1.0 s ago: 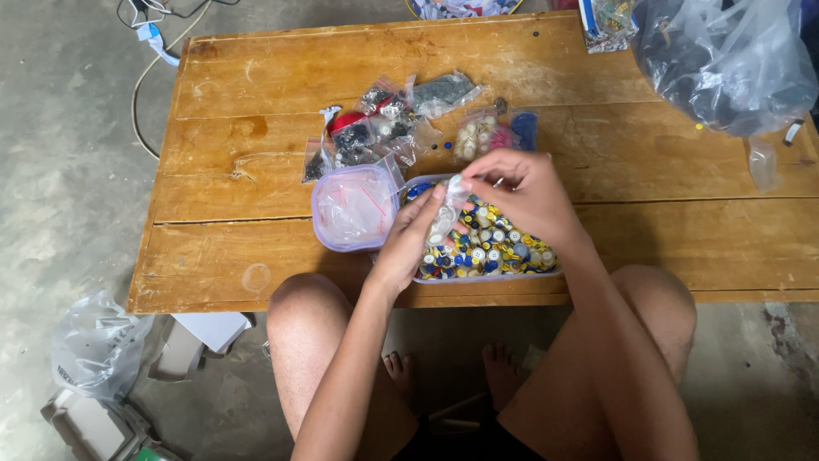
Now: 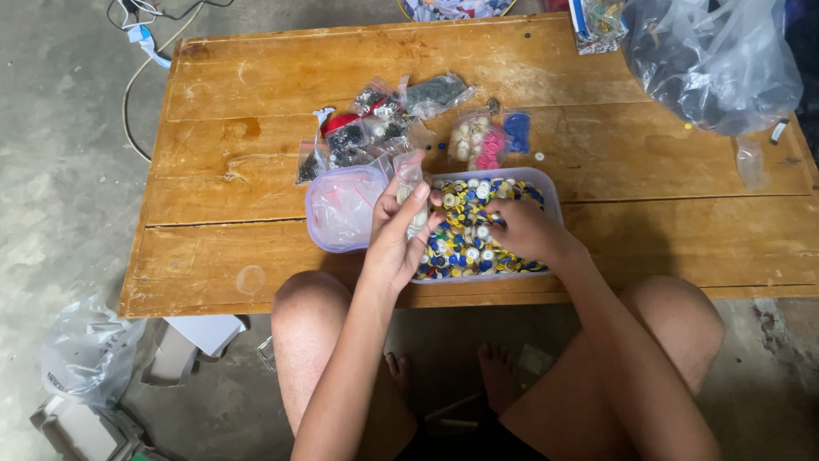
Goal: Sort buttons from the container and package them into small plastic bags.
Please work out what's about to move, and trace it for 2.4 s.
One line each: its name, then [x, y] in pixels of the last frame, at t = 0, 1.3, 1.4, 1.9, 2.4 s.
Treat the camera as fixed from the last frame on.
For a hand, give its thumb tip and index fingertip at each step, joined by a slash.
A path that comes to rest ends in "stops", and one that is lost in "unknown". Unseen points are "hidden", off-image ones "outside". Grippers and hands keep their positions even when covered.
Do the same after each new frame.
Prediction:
small clear plastic bag of white buttons: [411, 196] [404, 211] [406, 209] [400, 203] [388, 204]
left hand: [425, 190]/[425, 155] [368, 180]/[409, 173] [373, 177]/[412, 169] [373, 174]/[409, 170] [352, 179]/[389, 176]
right hand: [492, 230]/[484, 216] [472, 228]/[465, 218] [458, 247]/[455, 216] [458, 230]/[443, 208] [466, 217]/[456, 208]

